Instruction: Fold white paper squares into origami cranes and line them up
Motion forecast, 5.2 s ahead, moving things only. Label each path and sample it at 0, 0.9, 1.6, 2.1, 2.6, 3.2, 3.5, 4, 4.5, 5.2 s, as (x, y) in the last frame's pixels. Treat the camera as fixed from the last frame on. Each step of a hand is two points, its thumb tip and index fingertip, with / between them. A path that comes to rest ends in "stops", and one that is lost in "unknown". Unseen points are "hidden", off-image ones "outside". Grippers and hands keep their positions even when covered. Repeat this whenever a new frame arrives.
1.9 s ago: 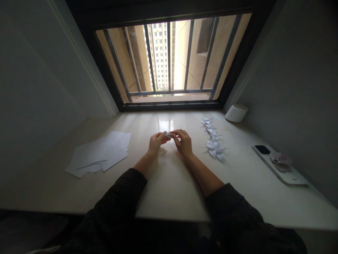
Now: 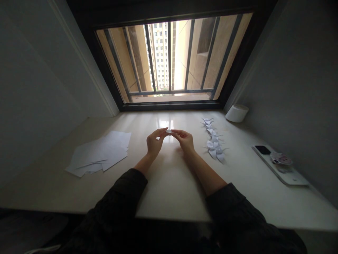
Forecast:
left hand: (169, 134)/(167, 128) (167, 133)/(166, 132) (174, 139)/(172, 139) stops

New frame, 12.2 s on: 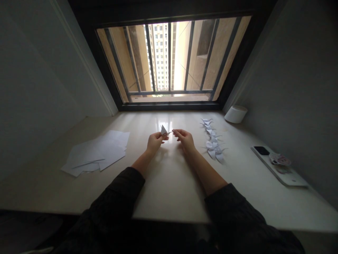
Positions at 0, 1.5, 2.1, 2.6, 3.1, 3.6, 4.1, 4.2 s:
white origami paper crane: (164, 131) (166, 132) (165, 132) (167, 133) (166, 132) (168, 133) (170, 134) (172, 134)
left hand: (167, 133)/(168, 136) (169, 135)/(168, 137) (168, 135)/(167, 138) (168, 136)/(166, 140) (168, 136)/(167, 139) (169, 138)/(168, 141) stops

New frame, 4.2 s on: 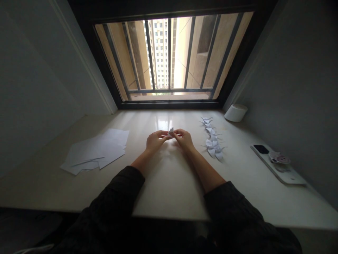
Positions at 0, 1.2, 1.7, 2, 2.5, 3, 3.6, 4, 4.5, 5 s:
left hand: (171, 136)/(169, 134) (169, 134)/(169, 133) (168, 133)/(166, 131) (166, 132)/(166, 131) (166, 130)/(165, 130) (165, 130)/(165, 130) (163, 129)/(163, 130) (163, 128)/(162, 130) (163, 128)/(162, 130) (167, 131)/(167, 131)

